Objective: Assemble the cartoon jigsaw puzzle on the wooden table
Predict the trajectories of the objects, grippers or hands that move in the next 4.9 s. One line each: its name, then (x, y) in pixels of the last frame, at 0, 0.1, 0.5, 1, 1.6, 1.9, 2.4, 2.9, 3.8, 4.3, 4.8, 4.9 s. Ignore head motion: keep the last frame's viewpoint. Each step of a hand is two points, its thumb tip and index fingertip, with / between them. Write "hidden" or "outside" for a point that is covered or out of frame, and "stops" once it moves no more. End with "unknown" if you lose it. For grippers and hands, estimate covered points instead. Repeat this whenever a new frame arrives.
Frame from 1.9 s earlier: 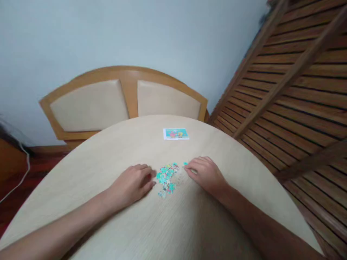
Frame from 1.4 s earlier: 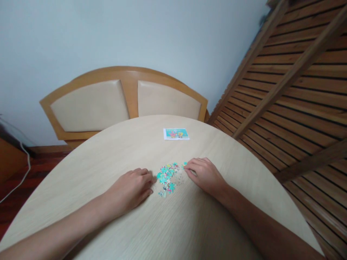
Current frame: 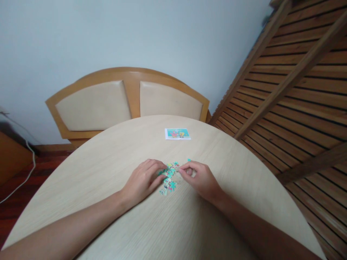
yellow puzzle piece: hidden hidden hidden hidden (170, 165) (170, 165) hidden hidden hidden hidden (158, 166) (157, 166)
left hand: (166, 176)/(168, 170) (165, 175)/(167, 170) (168, 180)/(171, 174) (171, 194)/(179, 172) (171, 193)/(178, 174) (171, 193)/(179, 174) (169, 187)/(177, 171) (167, 178)/(168, 165) (161, 170)/(163, 163) (160, 169)/(162, 167) stops
right hand: (180, 170)/(179, 172) (184, 166)/(183, 168) (186, 162)/(186, 165) (185, 165)/(176, 162) (181, 169)/(174, 164) (179, 170)/(175, 166) (178, 171)/(173, 169) (182, 170)/(177, 167) (191, 165)/(185, 163) (195, 166)/(189, 166) (190, 167)/(186, 168) (190, 167)/(186, 168)

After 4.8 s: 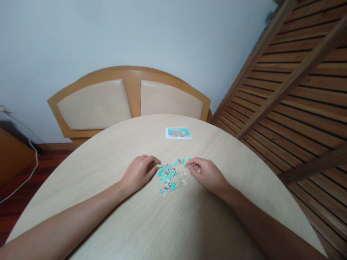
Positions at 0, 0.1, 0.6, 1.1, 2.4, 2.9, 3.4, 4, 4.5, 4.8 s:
yellow puzzle piece: (158, 165) (157, 165) (155, 165) (151, 162) hidden hidden (150, 160) stops
left hand: (159, 166)/(160, 165) (159, 166)/(160, 165) (156, 167)/(156, 163) (151, 162)/(151, 161) (158, 166)/(161, 165) (160, 169)/(161, 170) (165, 185)/(172, 181) (166, 183)/(171, 179) stops
right hand: (191, 166)/(186, 167) (190, 166)/(186, 167) (190, 166)/(186, 167) (190, 167)/(186, 168) (190, 166)/(186, 168) (185, 170)/(181, 170) (184, 171)/(182, 172) (195, 171)/(189, 174) (195, 170)/(191, 173) (186, 175)/(183, 173)

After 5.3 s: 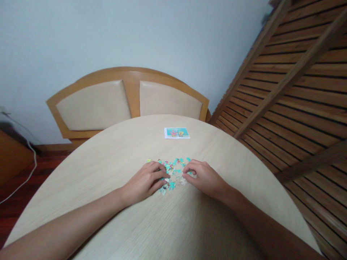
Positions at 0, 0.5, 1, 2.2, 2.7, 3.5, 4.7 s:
left hand: (167, 182)/(170, 180) (167, 182)/(168, 182) (166, 179)/(165, 181) (165, 176)/(165, 178) (168, 182)/(171, 181) (168, 192)/(178, 187) (165, 180)/(170, 181)
right hand: (185, 174)/(183, 176) (184, 171)/(181, 175) (192, 163)/(190, 165) (177, 176)/(178, 174) (186, 165)/(185, 168) (183, 169)/(183, 170) (190, 162)/(190, 164)

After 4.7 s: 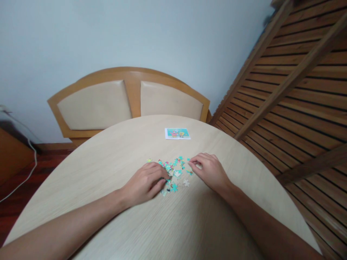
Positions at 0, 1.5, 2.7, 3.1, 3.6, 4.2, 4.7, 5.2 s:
left hand: (166, 181)/(171, 181) (171, 196)/(178, 187) (168, 192)/(178, 186) (169, 192)/(177, 185) (168, 192)/(178, 186) (168, 192)/(177, 185) (168, 193)/(179, 188) (168, 185)/(178, 182)
right hand: (191, 163)/(191, 165) (188, 171)/(188, 174) (187, 183)/(184, 181) (187, 175)/(188, 177) (188, 179)/(188, 182) (183, 186)/(181, 180) (179, 184)/(177, 182) (176, 177)/(177, 180)

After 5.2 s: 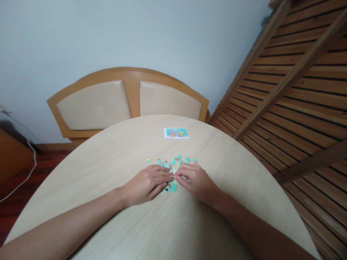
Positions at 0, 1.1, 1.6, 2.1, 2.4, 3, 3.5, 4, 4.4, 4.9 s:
turquoise puzzle piece: (175, 176) (182, 171) (188, 183) (189, 184) (189, 184) (189, 184) hidden hidden hidden hidden
left hand: (166, 184)/(176, 181) (153, 169)/(154, 170) (153, 168)/(156, 170) (163, 179)/(169, 172) (163, 177)/(167, 174) (165, 182)/(170, 180) (164, 183)/(171, 182) (166, 181)/(171, 179) stops
right hand: (175, 176)/(175, 179) (183, 172)/(182, 176) (189, 180)/(190, 185) (190, 179)/(189, 182) (179, 185)/(176, 180) (180, 184)/(180, 185) (188, 186)/(180, 190) (180, 180)/(177, 178) (177, 182)/(176, 182) (173, 180)/(173, 181)

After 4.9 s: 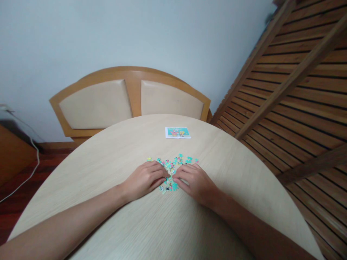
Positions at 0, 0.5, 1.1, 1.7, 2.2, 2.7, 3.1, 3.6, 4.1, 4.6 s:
left hand: (167, 179)/(170, 179) (159, 170)/(165, 170) (153, 179)/(155, 184) (160, 176)/(163, 175) (163, 178)/(166, 175) (161, 178)/(167, 176) (161, 176)/(167, 175) (163, 175)/(166, 173) (153, 163)/(156, 162) (155, 165)/(159, 163)
right hand: (174, 179)/(174, 181) (181, 184)/(182, 187) (174, 192)/(166, 177) (176, 193)/(170, 180) (176, 193)/(169, 180) (181, 176)/(177, 168) stops

